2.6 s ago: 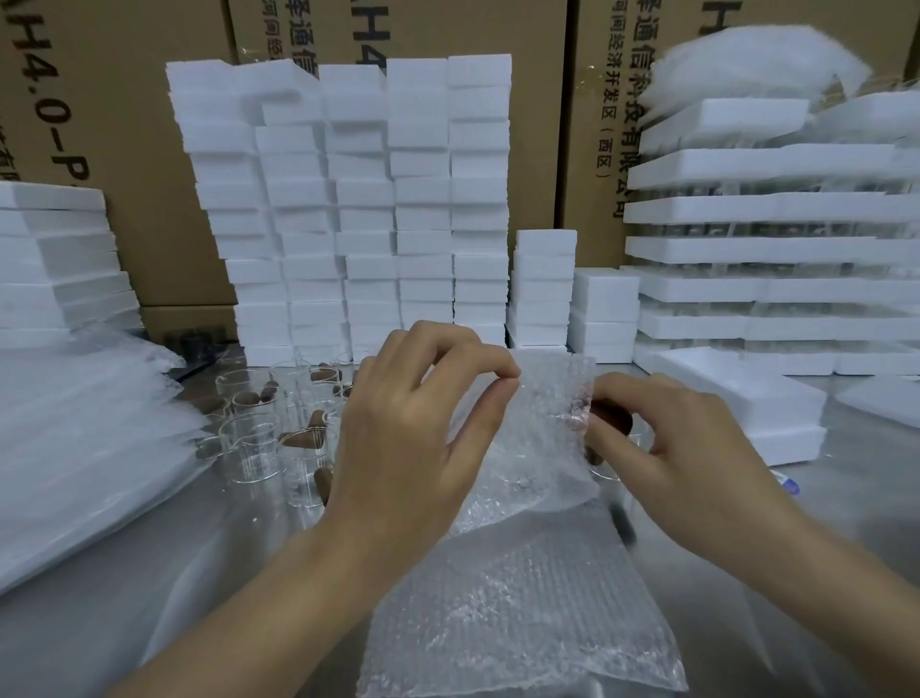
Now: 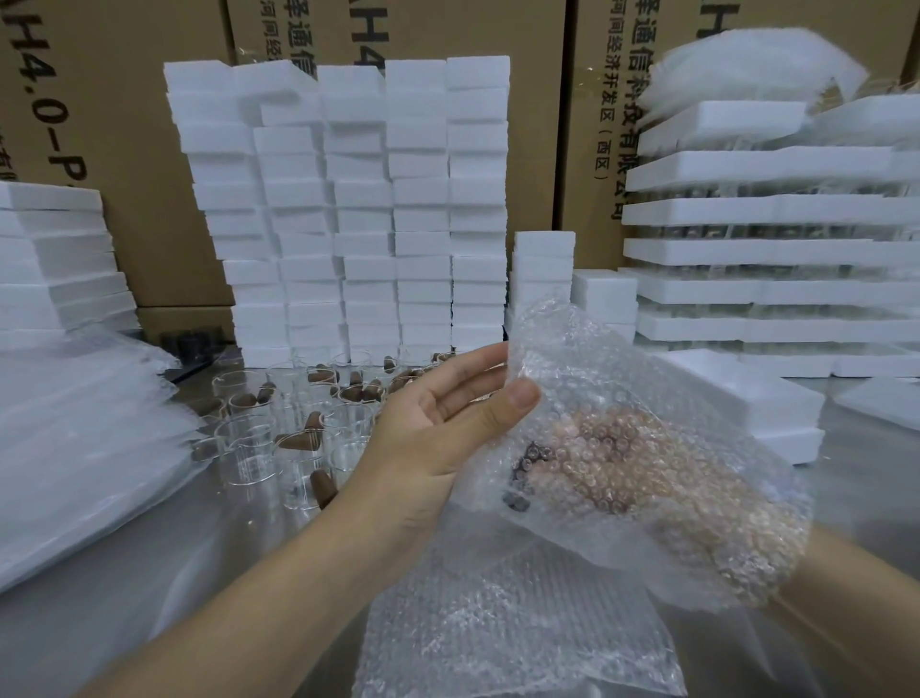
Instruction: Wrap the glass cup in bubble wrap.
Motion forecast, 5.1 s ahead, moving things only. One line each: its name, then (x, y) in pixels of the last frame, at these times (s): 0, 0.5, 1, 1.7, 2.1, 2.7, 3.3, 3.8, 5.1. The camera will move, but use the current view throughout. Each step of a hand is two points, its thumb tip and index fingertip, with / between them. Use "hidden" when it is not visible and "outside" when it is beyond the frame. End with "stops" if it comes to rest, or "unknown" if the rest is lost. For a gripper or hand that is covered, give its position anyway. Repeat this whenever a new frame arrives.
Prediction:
glass cup with wooden handle: hidden (552, 412) (488, 380) (522, 391) (549, 409) (522, 402) (562, 471) (542, 434) (515, 452)
bubble wrap bag: (625, 453) (623, 455) (554, 385) (575, 377) (559, 402) (526, 406) (565, 486) (548, 448) (515, 466)
left hand: (535, 395)/(519, 340) (548, 420)/(519, 351) (469, 344)/(469, 344) (500, 374)/(491, 375) (523, 395)/(520, 393) (517, 375)/(483, 337) (567, 447)/(562, 395) (528, 399)/(539, 379) (489, 381)/(537, 397)

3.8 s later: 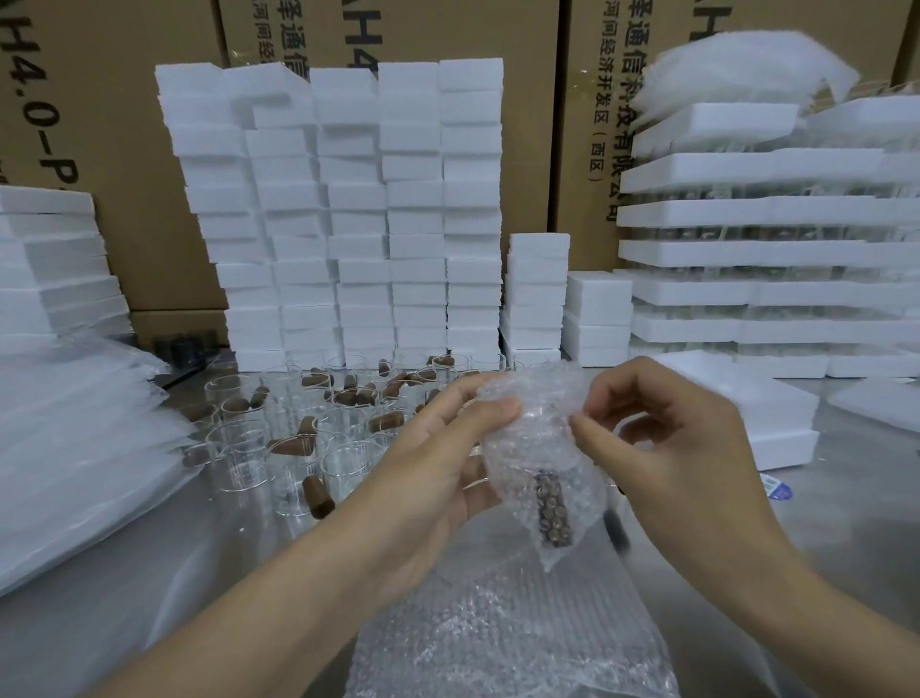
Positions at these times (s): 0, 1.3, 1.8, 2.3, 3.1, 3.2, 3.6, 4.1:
glass cup with wooden handle: (535, 439) (507, 457) (518, 442) (503, 448) (524, 468) (515, 448) (461, 387) (406, 331)
bubble wrap bag: (540, 453) (507, 471) (522, 461) (503, 465) (542, 471) (532, 448) (468, 380) (417, 319)
white foam box base: (755, 391) (755, 391) (755, 391) (755, 391) (755, 391) (713, 386) (713, 329) (471, 487)
left hand: (520, 404)/(531, 383) (481, 385)/(530, 401) (495, 379)/(517, 364) (497, 390)/(512, 375) (550, 489)/(541, 451) (539, 460)/(532, 432) (491, 377)/(473, 380) (459, 351)/(406, 290)
right hand: (570, 423)/(588, 422) (548, 439)/(533, 413) (554, 437)/(559, 427) (544, 484)/(505, 478) (642, 393)/(643, 372) (699, 401)/(711, 358) (736, 391)/(737, 378) (581, 505)/(577, 488)

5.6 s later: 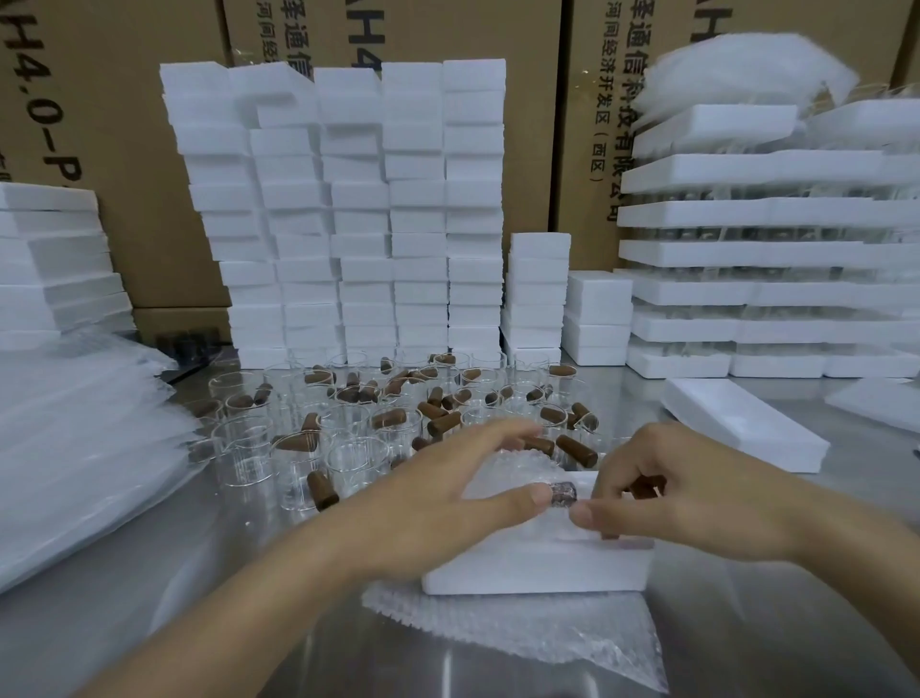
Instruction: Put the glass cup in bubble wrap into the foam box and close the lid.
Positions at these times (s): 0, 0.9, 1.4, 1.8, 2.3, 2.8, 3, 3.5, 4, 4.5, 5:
bubble wrap bag: (520, 486) (502, 492) (512, 520) (512, 520) hidden hidden hidden hidden hidden hidden hidden
white foam box base: (539, 554) (528, 563) (528, 563) (528, 563) (528, 563) (528, 563) (528, 563) (524, 574) (527, 569) (540, 555) (526, 533)
white foam box lid: (747, 422) (677, 327) (560, 386) (546, 449) (544, 471) (547, 486) (544, 483) (540, 484) (541, 485) (553, 476) (559, 459)
left hand: (554, 486)/(553, 420) (528, 427)/(542, 382) (480, 361)/(453, 306) (477, 405)/(442, 444) (477, 429)/(437, 479) (487, 439)/(436, 470) (484, 446)/(432, 476) (481, 448)/(444, 480) (480, 442)/(443, 496) (497, 433)/(441, 500) (488, 408)/(481, 419)
right hand: (571, 503)/(609, 534) (706, 358)/(709, 366) (659, 335)/(629, 321) (597, 395)/(596, 442) (590, 409)/(575, 447) (585, 423)/(595, 468) (586, 412)/(580, 443) (580, 418)/(574, 447) (583, 421)/(576, 456) (594, 421)/(584, 463) (610, 414)/(616, 456)

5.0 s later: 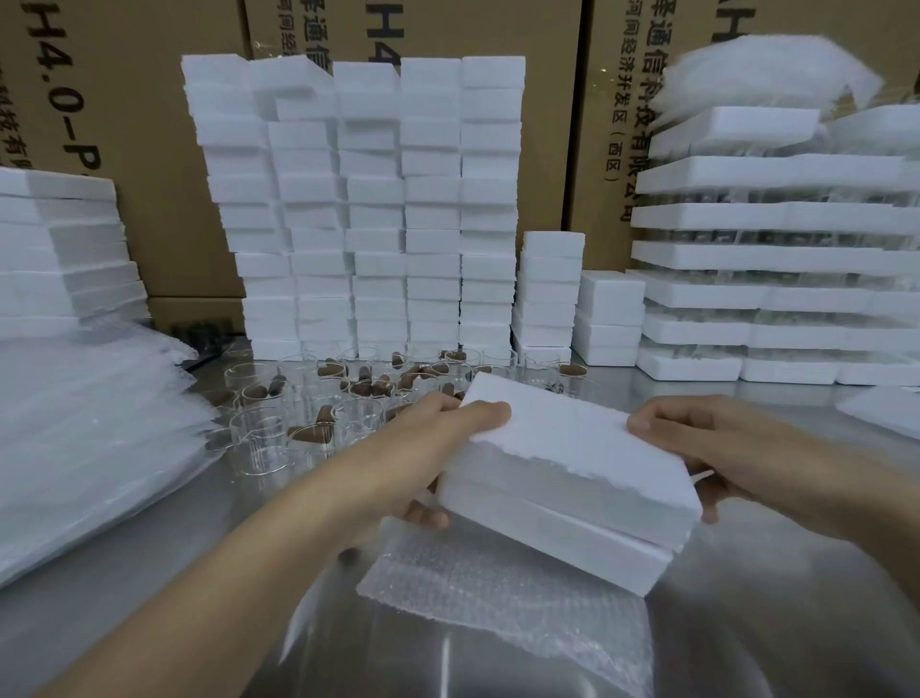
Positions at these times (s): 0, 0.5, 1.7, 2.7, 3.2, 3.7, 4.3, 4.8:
white foam box base: (553, 528) (557, 462) (544, 399) (548, 424) (698, 223) hidden hidden hidden
white foam box lid: (575, 458) (559, 414) (523, 376) (531, 376) (710, 209) hidden hidden hidden
left hand: (504, 406)/(496, 416) (477, 369)/(499, 381) (443, 354)/(453, 377) (446, 338)/(456, 358) (508, 374)/(516, 352) unknown
right hand: (626, 415)/(629, 457) (641, 381)/(597, 408) (588, 486)/(603, 329) (577, 483)/(597, 350) (688, 266)/(773, 217) unknown

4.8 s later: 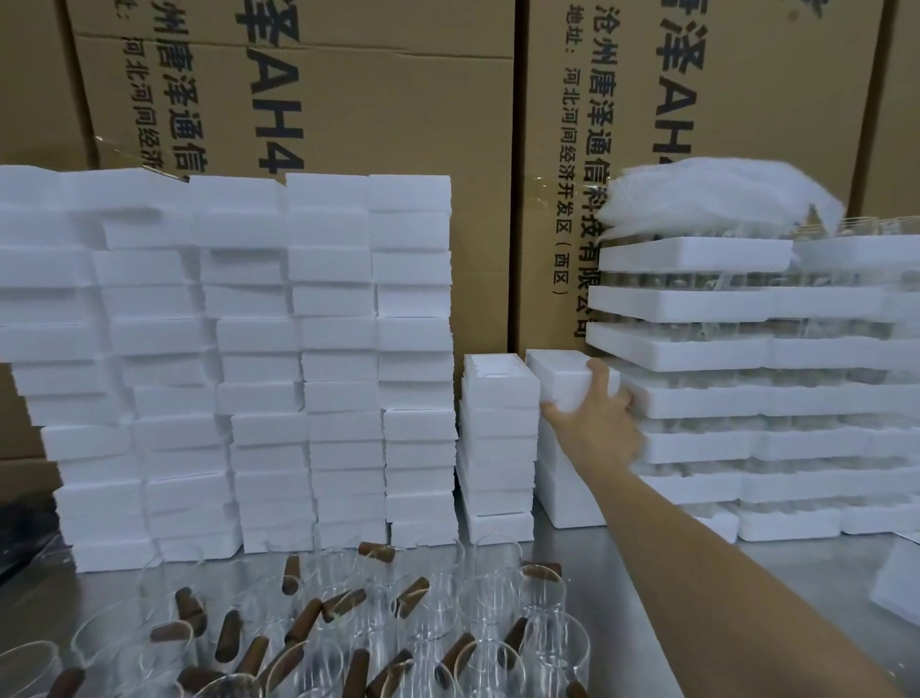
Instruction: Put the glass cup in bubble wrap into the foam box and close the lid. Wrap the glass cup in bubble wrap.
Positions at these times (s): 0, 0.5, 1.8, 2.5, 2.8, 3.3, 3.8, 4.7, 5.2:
white foam box with lid: (500, 393) (500, 393) hidden outside outside hidden hidden hidden hidden

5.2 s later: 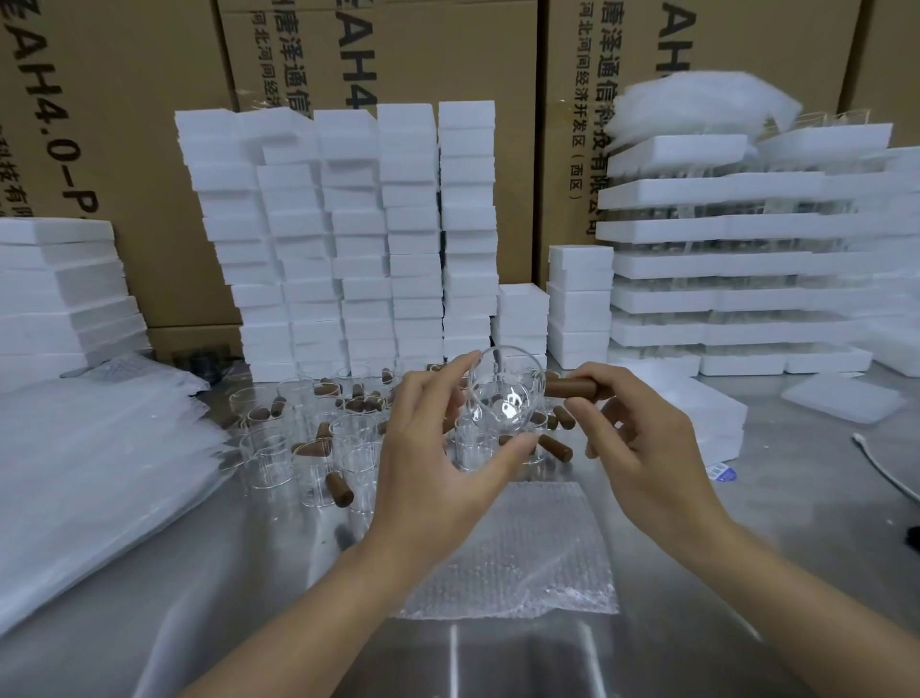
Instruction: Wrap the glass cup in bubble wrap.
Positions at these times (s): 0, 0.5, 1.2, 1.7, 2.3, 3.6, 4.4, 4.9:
glass cup with wooden handle: (507, 389) (507, 371) (504, 406) (522, 406) (531, 412) (509, 427) (606, 345) (583, 354)
bubble wrap bag: (510, 553) (510, 553) (510, 553) (510, 553) (510, 553) (510, 553) (556, 558) (537, 521)
left hand: (530, 433)/(477, 352) (515, 420)/(463, 341) (527, 432)/(480, 352) (530, 441)/(493, 373) (525, 447)/(475, 345) (539, 466)/(509, 383) (586, 504)/(565, 506) (534, 455)/(524, 488)
right hand: (570, 400)/(561, 384) (586, 379)/(575, 437) (576, 392)/(560, 421) (548, 427)/(547, 366) (550, 447)/(553, 374) (530, 468)/(539, 365) (614, 384)/(614, 382) (595, 393)/(588, 399)

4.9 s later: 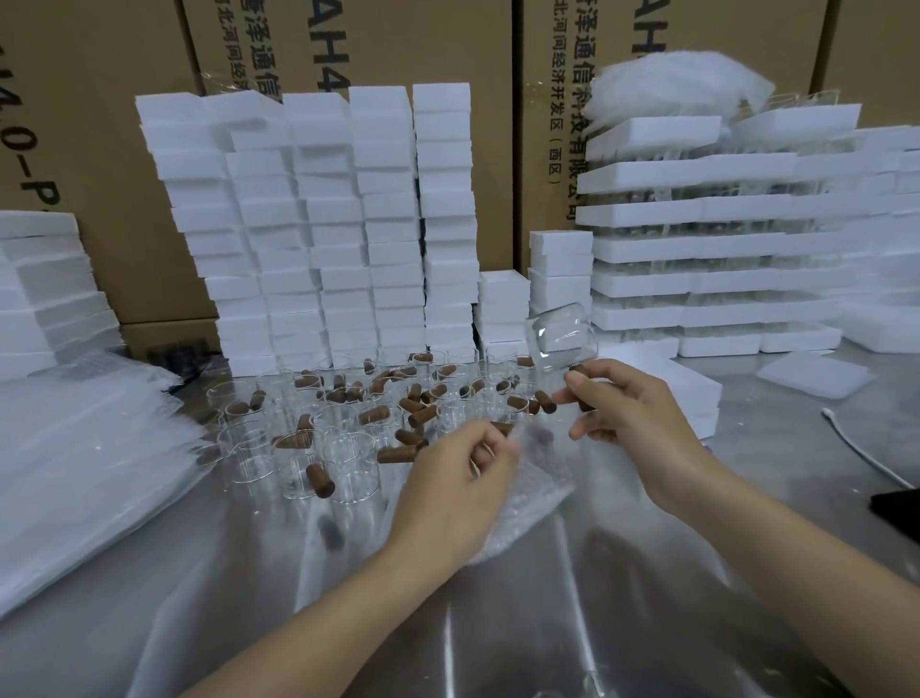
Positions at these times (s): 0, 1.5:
glass cup with wooden handle: (562, 338) (521, 390)
bubble wrap bag: (515, 504) (499, 400)
left hand: (513, 439)/(504, 472) (487, 392)/(431, 323)
right hand: (572, 376)/(566, 382) (525, 422)/(512, 424)

